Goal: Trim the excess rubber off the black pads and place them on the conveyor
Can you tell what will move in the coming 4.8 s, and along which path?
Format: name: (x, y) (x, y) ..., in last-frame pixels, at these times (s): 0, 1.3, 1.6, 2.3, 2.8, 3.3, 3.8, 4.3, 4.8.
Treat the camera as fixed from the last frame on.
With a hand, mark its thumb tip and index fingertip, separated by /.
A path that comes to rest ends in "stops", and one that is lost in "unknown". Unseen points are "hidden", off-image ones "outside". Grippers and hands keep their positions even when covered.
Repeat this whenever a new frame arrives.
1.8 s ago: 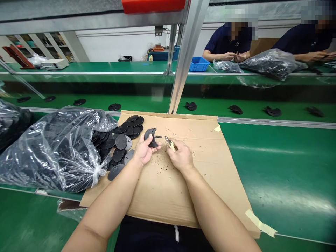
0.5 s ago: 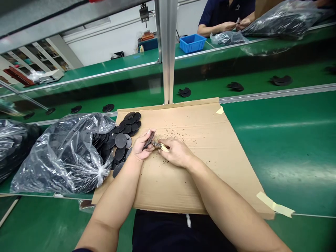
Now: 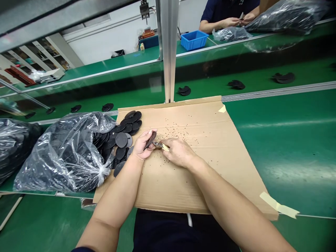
yellow-handled cutters: (162, 146) (118, 141) (124, 132) (176, 129) (176, 129) (175, 129) (174, 130) (175, 130) (172, 128)
black crescent rubber pad: (151, 139) (158, 126) (163, 125) (156, 131) (155, 132) stops
black oval pad: (121, 139) hidden (126, 135) (163, 132) (162, 133) (162, 136) (162, 134) (162, 134) (159, 135)
left hand: (154, 131)/(155, 130) (139, 115)/(138, 117) (152, 122)/(157, 121) (160, 132)/(159, 127) (161, 133)/(160, 128) (166, 136)/(164, 130) stops
right hand: (165, 150)/(160, 147) (125, 143)/(119, 144) (128, 135)/(128, 134) (166, 131)/(168, 128) (167, 129)/(168, 128) (165, 127)/(167, 130) (165, 129)/(167, 133) (165, 129)/(167, 131) (164, 127)/(168, 135)

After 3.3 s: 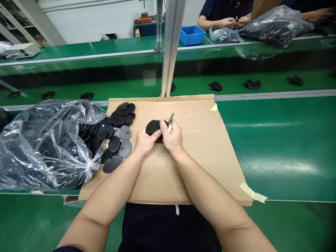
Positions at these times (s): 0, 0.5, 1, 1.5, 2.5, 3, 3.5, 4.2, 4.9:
yellow-handled cutters: (171, 123) (170, 125) (171, 124) (168, 122) (163, 133) (162, 133) (162, 133) (162, 132) (174, 123)
black crescent rubber pad: (151, 128) (150, 127) (150, 127) (150, 128) (151, 129) (150, 128) (150, 127) (151, 127) (115, 92)
black oval pad: (157, 130) (157, 128) (157, 128) (154, 129) (152, 129) (151, 128) (151, 127) (152, 127) (115, 91)
left hand: (162, 130)/(159, 123) (160, 129)/(158, 122) (161, 130)/(159, 123) (160, 130)/(157, 123) (153, 124)/(154, 127) (149, 122)/(154, 129) (147, 124)/(153, 130) (153, 124)/(154, 126) (142, 83)/(136, 79)
right hand: (161, 121)/(163, 124) (161, 122)/(163, 127) (161, 122)/(162, 125) (160, 121)/(163, 130) (157, 131)/(153, 129) (156, 131)/(152, 128) (155, 131)/(151, 127) (158, 130)/(155, 129) (167, 121)/(168, 116)

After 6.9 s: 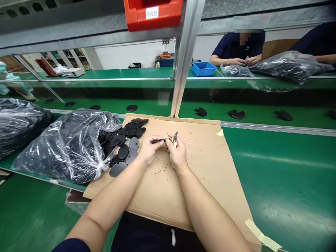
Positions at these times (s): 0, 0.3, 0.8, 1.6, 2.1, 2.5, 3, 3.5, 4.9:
yellow-handled cutters: (175, 139) (177, 141) (167, 143) (164, 145) (170, 142) (161, 148) (159, 150) (159, 152) (178, 140)
black crescent rubber pad: (159, 141) (158, 141) (146, 137) (147, 139) (148, 137) (148, 139) (150, 143) (151, 144) (151, 137)
left hand: (164, 141)/(161, 137) (154, 141)/(158, 136) (150, 135)/(149, 130) (151, 137)/(152, 133) (151, 134)/(149, 132) (149, 132)/(149, 134) (153, 135)/(155, 138) (154, 135)/(155, 138) (157, 138)/(156, 134)
right hand: (168, 139)/(168, 137) (168, 140)/(168, 140) (162, 145)/(165, 140) (164, 147)/(162, 142) (163, 144)/(164, 140) (159, 150)/(159, 143) (156, 153)/(156, 147) (156, 154)/(155, 149) (168, 140)/(169, 139)

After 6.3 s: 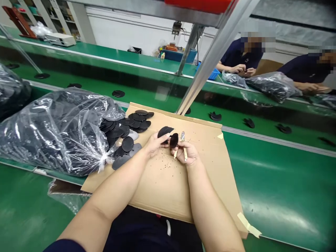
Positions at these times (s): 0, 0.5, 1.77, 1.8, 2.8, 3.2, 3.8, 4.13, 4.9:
black crescent rubber pad: (164, 132) (158, 132) (162, 138) (161, 138) (162, 139) (162, 138) (160, 136) (158, 135) (160, 139)
black oval pad: (174, 140) (171, 138) (170, 143) (169, 143) (168, 142) (165, 140) (164, 139) (167, 138) (165, 142)
left hand: (171, 135)/(170, 133) (174, 139)/(168, 134) (176, 143)/(174, 136) (176, 143)/(174, 136) (180, 144)/(176, 137) (170, 139)/(172, 136) (167, 137)/(168, 133) (173, 139)/(168, 132) (173, 140)/(171, 139)
right hand: (178, 143)/(178, 140) (179, 138)/(179, 139) (177, 135)/(175, 142) (177, 135)/(176, 142) (179, 134)/(177, 139) (181, 138)/(177, 135) (176, 143)/(174, 139) (177, 139)/(176, 139) (178, 141)/(176, 141)

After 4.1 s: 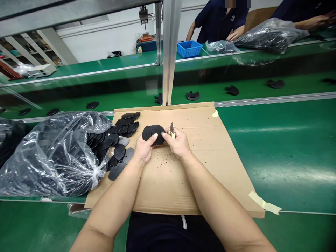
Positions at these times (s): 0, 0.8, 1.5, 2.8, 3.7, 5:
yellow-handled cutters: (172, 132) (171, 137) (171, 137) (179, 131) (172, 133) (161, 138)
black crescent rubber pad: (150, 134) (151, 137) (151, 141) (122, 104) stops
black oval pad: (158, 134) (156, 139) (154, 141) (122, 104) stops
black crescent rubber pad: (159, 99) (159, 99) (159, 99) (159, 99) (143, 129) (141, 133)
left hand: (158, 134)/(154, 128) (156, 137)/(157, 135) (160, 142)/(157, 140) (146, 96)/(138, 93) (141, 122)/(138, 119) (145, 132)/(140, 127)
right hand: (162, 133)/(163, 133) (161, 136)/(161, 136) (164, 137)/(164, 135) (174, 126)/(172, 125) (162, 135)/(162, 129) (160, 140)/(156, 135)

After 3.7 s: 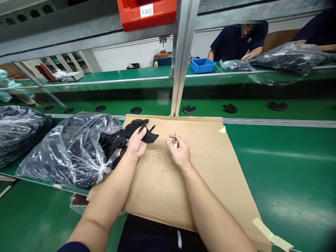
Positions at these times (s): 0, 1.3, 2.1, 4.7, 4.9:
yellow-handled cutters: (175, 142) (165, 146) (160, 150) (124, 144) (146, 131)
black crescent rubber pad: (149, 135) (147, 138) (147, 141) hidden (153, 141)
black oval pad: (125, 152) (125, 152) (125, 152) (118, 151) (130, 133)
left hand: (148, 128)/(146, 125) (150, 138)/(146, 133) (148, 133)/(149, 134) unknown
right hand: (165, 143)/(167, 137) (163, 148)/(160, 142) (158, 152)/(157, 146) (122, 151)/(123, 142) (134, 133)/(139, 127)

